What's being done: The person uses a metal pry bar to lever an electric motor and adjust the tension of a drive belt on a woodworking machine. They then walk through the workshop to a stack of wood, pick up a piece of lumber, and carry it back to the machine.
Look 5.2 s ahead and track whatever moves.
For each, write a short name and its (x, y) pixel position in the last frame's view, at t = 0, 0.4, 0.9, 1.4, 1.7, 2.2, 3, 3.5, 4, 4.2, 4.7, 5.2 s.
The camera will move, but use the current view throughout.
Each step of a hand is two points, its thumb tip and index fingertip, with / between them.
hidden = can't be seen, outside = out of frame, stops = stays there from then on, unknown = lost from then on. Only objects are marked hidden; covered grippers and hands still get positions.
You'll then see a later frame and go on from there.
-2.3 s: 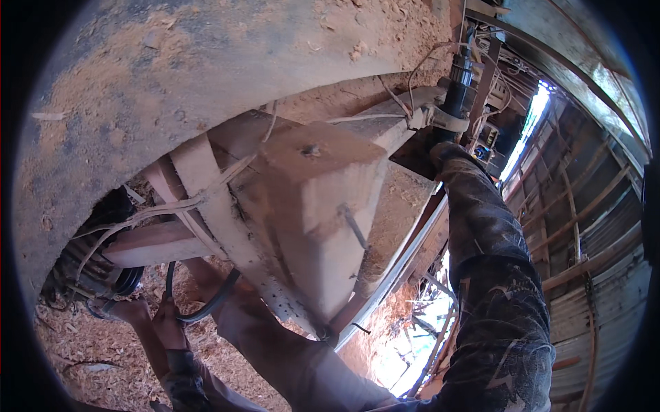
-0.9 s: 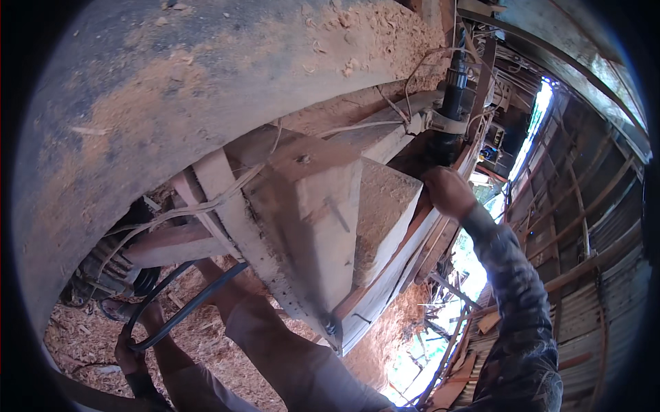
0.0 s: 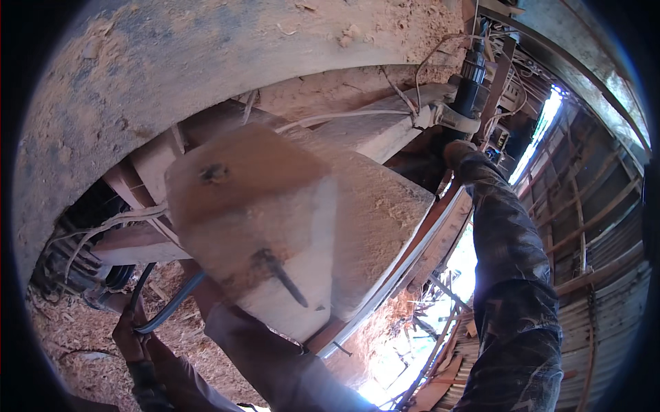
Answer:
black rubber drive belt: (175, 303) (187, 299) (164, 318) (168, 307) (169, 307) (180, 314) (177, 322) (184, 326) (180, 327) (179, 328) (172, 287) (148, 269)
left hand: (125, 311)/(131, 308) (138, 301)/(141, 297) (114, 340)/(112, 329) (98, 340)/(98, 328) (99, 336)/(99, 325) (116, 337)/(119, 325) (130, 342)/(130, 328) (113, 353)/(118, 350) (106, 363)/(111, 359) (106, 363)/(113, 362) (110, 312)/(117, 315) (110, 269)/(110, 274)
right hand: (450, 159)/(451, 158) (453, 150)/(456, 152) (448, 167)/(448, 159) (447, 185)/(456, 184) (439, 168)/(445, 162) (441, 172)/(443, 164) (461, 155)/(472, 141) (453, 157)/(464, 144) (495, 140)/(498, 145) (508, 173)/(505, 165) (153, 373)/(141, 355) (141, 282)/(160, 269)

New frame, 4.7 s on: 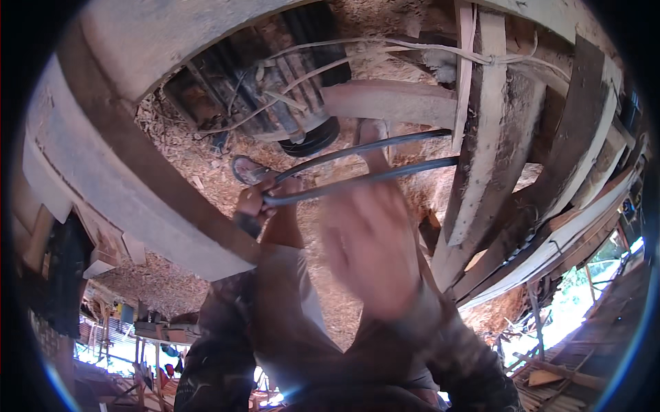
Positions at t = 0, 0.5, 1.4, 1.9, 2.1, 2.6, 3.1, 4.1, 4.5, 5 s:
black rubber drive belt: (361, 180) (341, 154) (395, 157) (382, 150) (360, 148) (343, 149) (346, 145) (360, 155) (361, 155) (365, 151)
left hand: (275, 179)/(280, 184) (288, 146)/(287, 150) (296, 155)/(292, 153) (294, 144)/(304, 148) (287, 146)/(289, 154) (282, 140)/(283, 145) (287, 145)/(283, 145) (283, 146)/(295, 143) (276, 141)/(287, 140) (274, 140)/(280, 140)
right hand: (342, 226)/(348, 200) (344, 156)/(367, 154) (330, 154)/(353, 150) (324, 152)/(343, 151) (357, 147)/(391, 139) (355, 150)/(378, 148) (350, 144)/(382, 148) (383, 157)/(390, 146) (369, 156)/(394, 143) (372, 155)/(397, 141)

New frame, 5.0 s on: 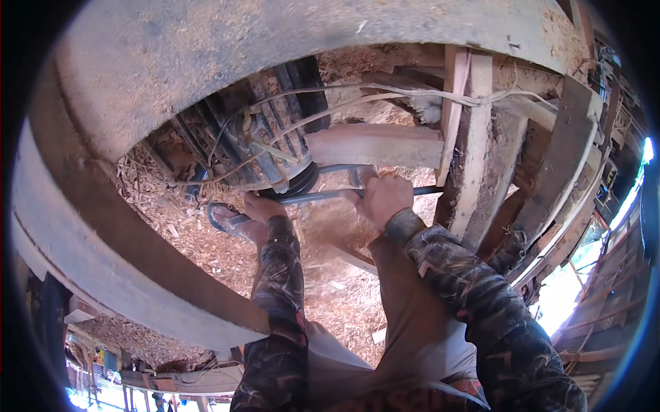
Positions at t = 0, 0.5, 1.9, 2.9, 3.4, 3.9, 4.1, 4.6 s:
left hand: (243, 188)/(248, 187) (263, 183)/(255, 187) (235, 212)/(227, 205) (242, 313)/(240, 304) (168, 349)/(158, 337) (283, 374)/(271, 359) (371, 364)/(367, 354) (428, 325)/(421, 319)
right hand: (347, 196)/(370, 178) (351, 195)/(372, 177) (338, 230)/(352, 198) (406, 300)/(406, 281) (355, 365)/(349, 366) (348, 370)/(342, 371) (369, 366)/(365, 364) (382, 355)/(380, 353)

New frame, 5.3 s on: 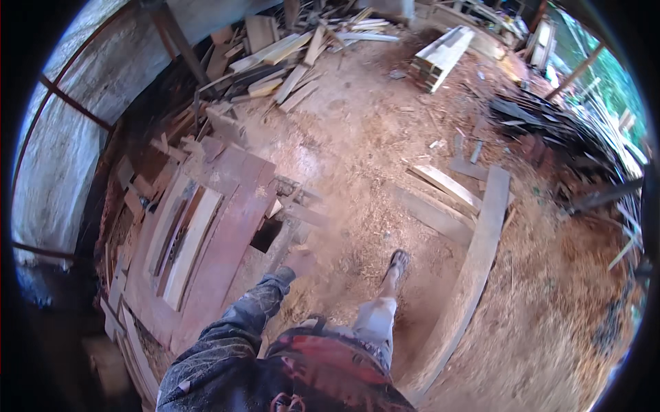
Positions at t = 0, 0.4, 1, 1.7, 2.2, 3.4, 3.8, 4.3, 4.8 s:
left hand: (314, 258)/(312, 261) (331, 258)/(327, 264) (302, 176)/(303, 185) (195, 161)/(191, 166) (189, 161)/(184, 170) (162, 208)/(157, 216) stops
right hand: (395, 382)/(390, 382) (496, 265)/(495, 265) (398, 134)/(401, 136) (299, 92)/(302, 93) (240, 118)/(240, 119) (133, 227)/(135, 226) stops

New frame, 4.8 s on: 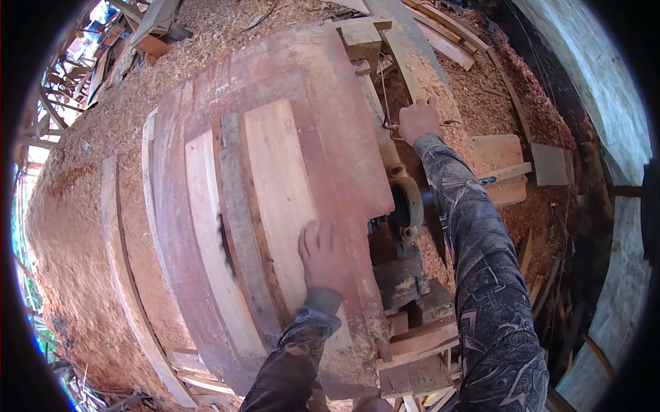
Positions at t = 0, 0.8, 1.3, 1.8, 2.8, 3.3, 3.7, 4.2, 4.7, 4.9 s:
left hand: (347, 248)/(335, 226) (347, 248)/(337, 226) (346, 248)/(336, 226) (331, 241)/(328, 222) outside outside (276, 408)/(271, 401) outside/(280, 411) outside outside
right hand: (405, 128)/(408, 123) (407, 121)/(408, 123) (406, 120)/(407, 123) (515, 168)/(521, 146) outside outside outside outside outside outside

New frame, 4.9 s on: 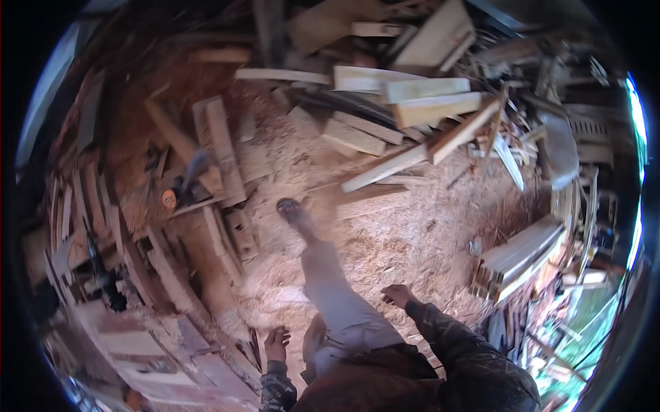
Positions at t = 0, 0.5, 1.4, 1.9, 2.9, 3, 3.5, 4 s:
pale wooden plank: (427, 90) (427, 90) (430, 94) (460, 111) (425, 355) (427, 370) (424, 402) outside
left hand: (281, 330)/(284, 326) (287, 365)/(286, 363) (378, 314)/(376, 315) (369, 303)/(367, 305) (342, 295)/(363, 286) (356, 318)/(366, 303) (317, 372)/(326, 365) (379, 397)/(391, 393)
right hand: (383, 295)/(382, 293) (392, 318)/(390, 320) (398, 94)/(387, 100) (442, 128)/(433, 129) (468, 404)/(466, 383) outside/(472, 398) (475, 411)/(477, 406) outside/(469, 408)

